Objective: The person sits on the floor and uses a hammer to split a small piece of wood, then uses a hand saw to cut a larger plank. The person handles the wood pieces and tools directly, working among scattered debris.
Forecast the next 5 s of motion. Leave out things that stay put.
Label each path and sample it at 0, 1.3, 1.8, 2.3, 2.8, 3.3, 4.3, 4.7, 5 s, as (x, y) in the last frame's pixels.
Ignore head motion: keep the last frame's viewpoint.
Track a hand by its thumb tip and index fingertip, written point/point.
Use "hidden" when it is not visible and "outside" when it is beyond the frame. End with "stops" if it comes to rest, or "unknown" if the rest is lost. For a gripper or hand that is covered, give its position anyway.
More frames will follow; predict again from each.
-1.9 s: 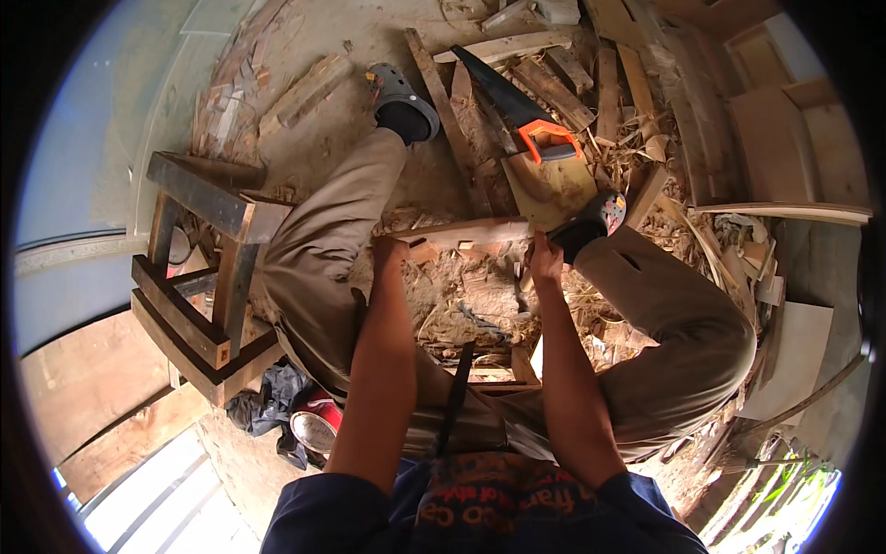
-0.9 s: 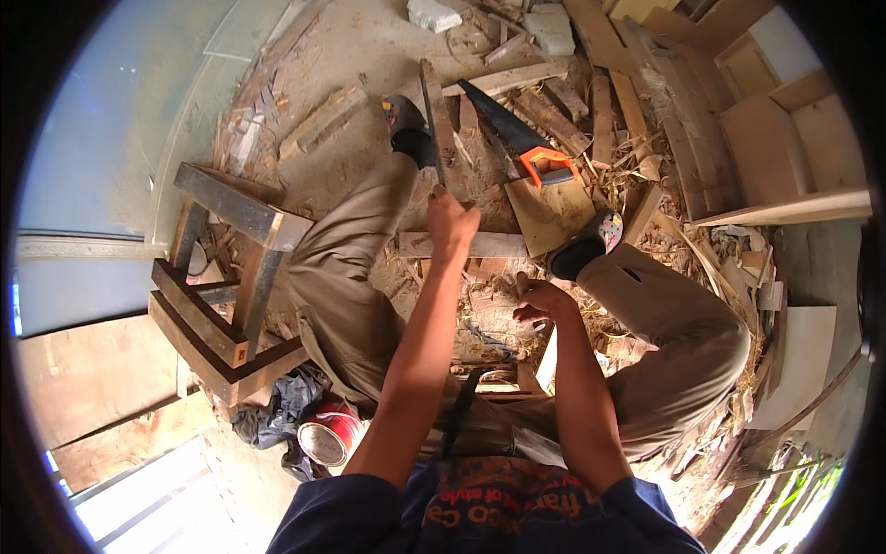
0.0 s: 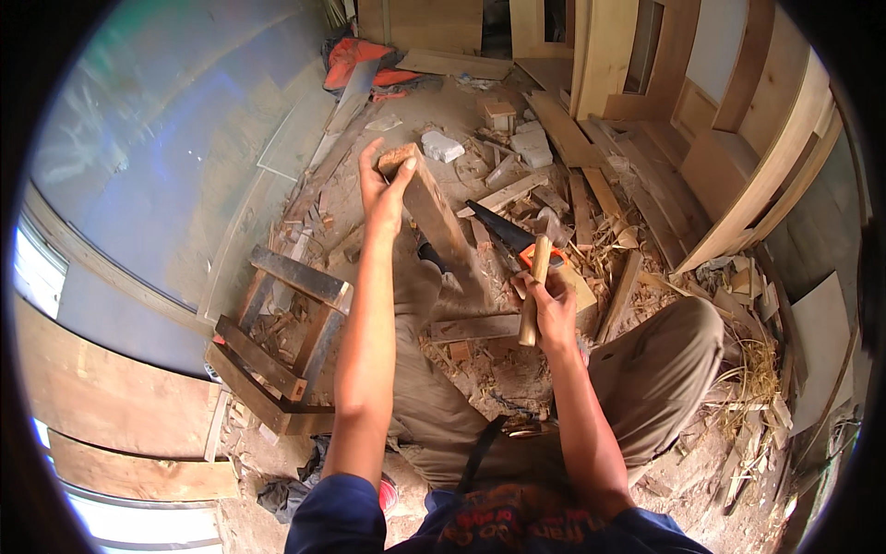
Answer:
long wooden beam with one dark face: (438, 222) (410, 217) (409, 214) (407, 213) (419, 223) (414, 225) (413, 224) (426, 226) (423, 225)
claw hammer with wooden handle: (539, 270) (454, 217) (443, 233) (439, 200) (460, 203) (450, 212) (443, 206) (462, 232) (460, 250)
left hand: (411, 157)/(381, 138) (348, 163)/(379, 169) (350, 167)/(377, 177) (353, 167)/(383, 170) (360, 169)/(390, 174) (354, 170)/(382, 171) (359, 177)/(364, 176) (369, 176)/(391, 178) (366, 176)/(390, 176)
right hand: (532, 276)/(532, 265) (468, 249)/(479, 225) (459, 278)/(463, 250) (451, 239)/(461, 206) (473, 236)/(485, 204) (459, 256)/(469, 223) (458, 246)/(465, 222) (463, 263)/(473, 274) (456, 275)/(464, 268)

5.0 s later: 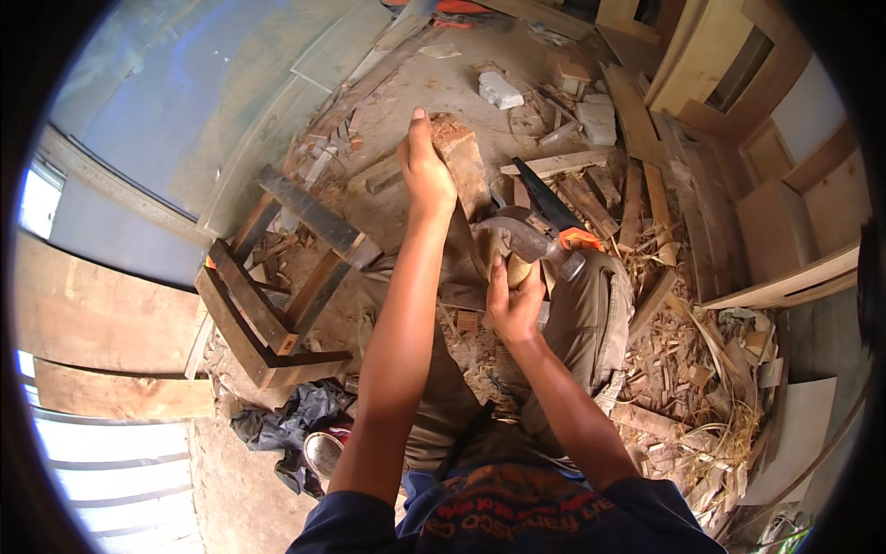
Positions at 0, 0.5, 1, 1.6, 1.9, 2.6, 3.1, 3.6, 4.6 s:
long wooden beam with one dark face: (469, 187) (456, 181) (452, 198) (426, 217) (471, 203) (472, 208) (478, 192) (464, 176) (470, 179)
claw hammer with wooden handle: (522, 260) (553, 210) (547, 299) (545, 317) (489, 302) (567, 278) (544, 206) (511, 229) (520, 236)
left hand: (415, 117)/(444, 123) (401, 105)/(430, 105) (411, 111)/(455, 132) (366, 136)/(407, 152) (422, 128)/(462, 144) (419, 126)/(456, 135) (424, 114)/(447, 145) (406, 102)/(435, 126) (425, 97)/(452, 122)
right hand: (495, 262)/(506, 255) (527, 199)/(532, 208) (528, 284)/(533, 312) (540, 276)/(536, 303) (476, 309)/(481, 315) (546, 270)/(541, 271) (520, 217)/(561, 182) (495, 238)/(503, 214) (500, 245)/(510, 223)

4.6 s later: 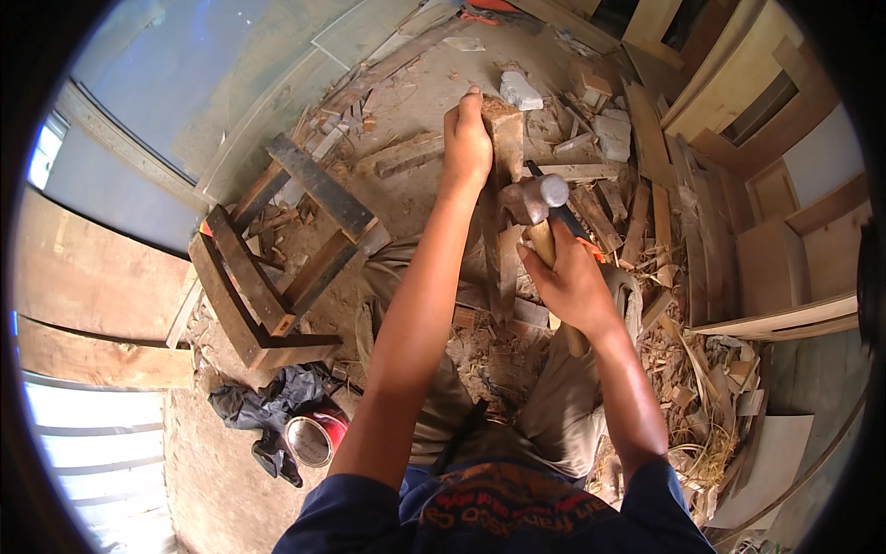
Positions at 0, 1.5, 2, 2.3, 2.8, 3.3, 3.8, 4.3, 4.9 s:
long wooden beam with one dark face: (501, 177) (507, 244) (509, 241) (512, 226) (507, 229) (505, 228) (501, 221) (502, 229) (508, 217)
claw hammer with wooden handle: (544, 242) (523, 299) (529, 296) (555, 315) (578, 341) (538, 353) (523, 347) stops
short flat wooden plank: (504, 305) (504, 305) (504, 305) (504, 305) (504, 305) (504, 305) (502, 292) (540, 309) (514, 308)
left hand: (469, 87)/(490, 117) (467, 282)/(471, 281) (498, 300)/(497, 309) (507, 287)/(493, 293) (497, 294)/(481, 297) (505, 303)/(489, 300) (494, 291)/(485, 295) (500, 305)/(490, 308) (462, 304)/(462, 316)
right hand: (525, 249)/(537, 228) (526, 264)/(503, 278) (499, 294)/(509, 301) (534, 314)/(540, 325) (558, 342)/(561, 357) (527, 375)/(526, 369) (511, 327)/(525, 306) (587, 324)/(584, 309) (551, 334)/(555, 309)

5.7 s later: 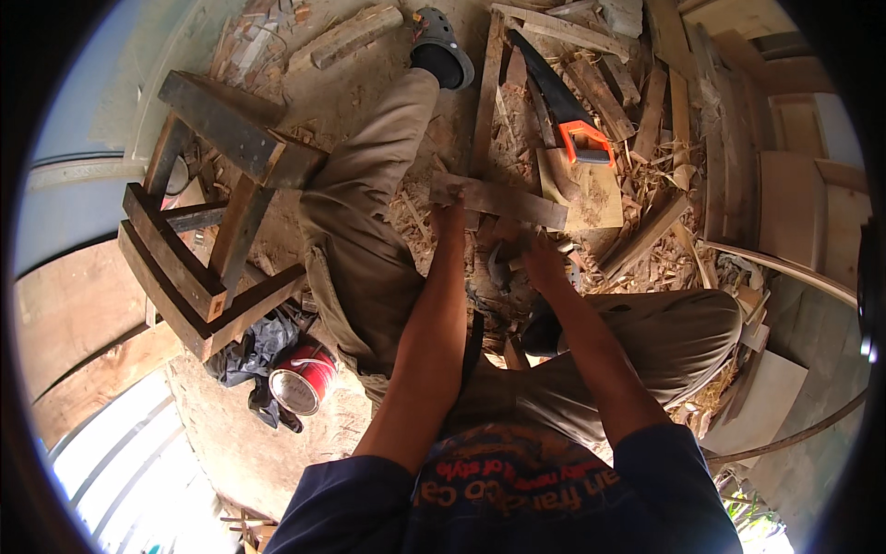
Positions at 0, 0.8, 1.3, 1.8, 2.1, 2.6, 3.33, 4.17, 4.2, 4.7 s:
long wooden beam with one dark face: (487, 97) (487, 97) (487, 97) (487, 97) (499, 86) (502, 111) stops
claw hammer with wooden handle: (514, 263) (499, 249) (471, 191) (464, 177) (490, 184) (491, 214) (507, 210) (532, 314) (536, 318) (580, 322)
short flat wooden plank: (498, 201) (504, 205) (499, 201) (505, 199) (508, 200) (520, 219) (519, 219) (538, 207) stops
left hand: (459, 196)/(440, 194) (455, 193)/(438, 196) (458, 197)/(453, 206) (463, 201)/(455, 207) (466, 199)/(461, 206) (473, 219)/(476, 227) (497, 227)/(493, 237) (511, 261)/(501, 258) (511, 263)/(501, 259) (503, 212)/(497, 206)
right hand: (523, 262)/(527, 245) (525, 262)/(523, 250) (510, 200)/(524, 180) (500, 180)/(520, 159) (512, 178)/(529, 176) (510, 206)/(528, 197) (513, 124)/(504, 142) (515, 246)/(507, 261) (535, 245)/(522, 267) (564, 233)/(565, 263)

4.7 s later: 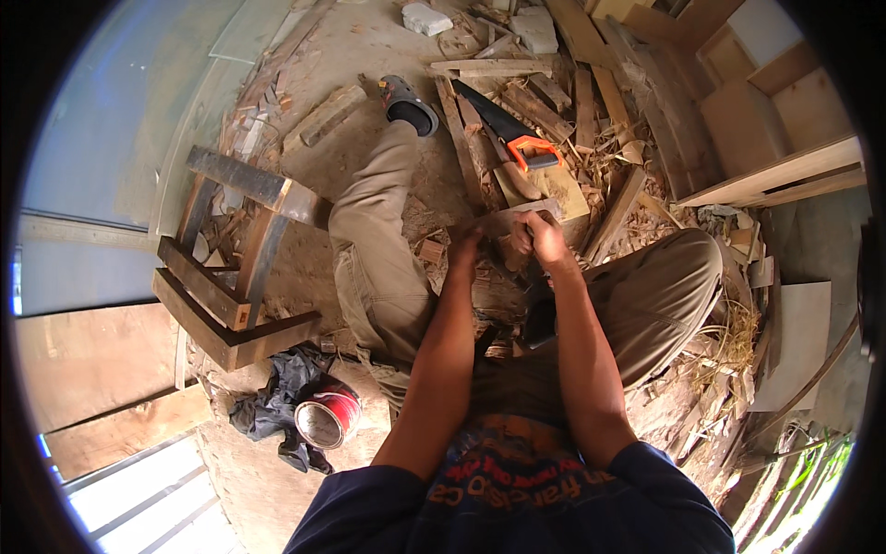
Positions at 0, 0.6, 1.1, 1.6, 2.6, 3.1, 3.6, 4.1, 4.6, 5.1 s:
long wooden beam with one dark face: (458, 145) (458, 145) (449, 149) (425, 167) (407, 170) (413, 170) (395, 146) (387, 96) (400, 174) (403, 179)
claw hammer with wooden handle: (521, 241) (566, 229) (568, 236) (538, 212) (500, 279) (488, 285) (488, 234) (497, 198) (498, 178) (486, 179)
short flat wooden plank: (505, 220) (506, 232) (504, 224) (476, 212) (510, 221) stops
left hand: (478, 228)/(474, 228) (498, 258)/(481, 258) (472, 244)/(448, 237) (386, 220)/(407, 224) (375, 251)/(400, 237) (372, 228)/(400, 230) (364, 182)/(334, 179) (359, 55)/(330, 57) (400, 69)/(382, 71) (397, 61)/(377, 70)
right hand: (517, 211)/(526, 237) (570, 204)/(561, 221) (585, 207)/(569, 225) (555, 179)/(546, 205) (485, 285)/(491, 284) (479, 276)/(489, 279) (481, 239)/(486, 236) (490, 183)/(488, 189) (488, 175)/(484, 179) (477, 176)/(477, 187)

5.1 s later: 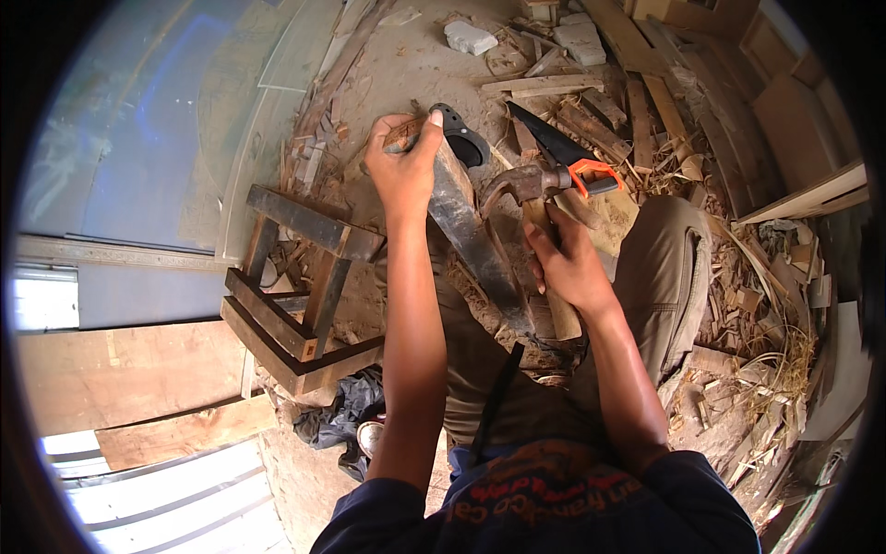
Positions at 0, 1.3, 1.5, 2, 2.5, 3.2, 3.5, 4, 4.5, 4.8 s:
long wooden beam with one dark face: (460, 222) (427, 221) (427, 223) (429, 214) (441, 222) (488, 215) (476, 209) (456, 223) (468, 218) (469, 213)
claw hammer with wooden handle: (539, 229) (491, 237) (495, 243) (491, 275) (526, 242) (565, 247) (541, 286) (551, 255) (550, 255) (544, 260)
left hand: (436, 114)/(418, 122) (381, 132)/(375, 133) (382, 133)/(376, 136) (386, 119)/(377, 129) (415, 124)/(405, 128) (489, 107)/(466, 110) (450, 95)/(427, 106) (435, 121)/(423, 125) (458, 118)/(446, 121) (456, 111)/(444, 116)
right hand: (529, 227)/(530, 236) (494, 258)/(500, 218) (497, 262)/(500, 224) (488, 284)/(486, 275) (516, 241)/(518, 250) (555, 259)/(556, 250) (541, 306)/(548, 283) (543, 260)/(535, 244) (539, 260)/(536, 249) (534, 280)/(538, 249)

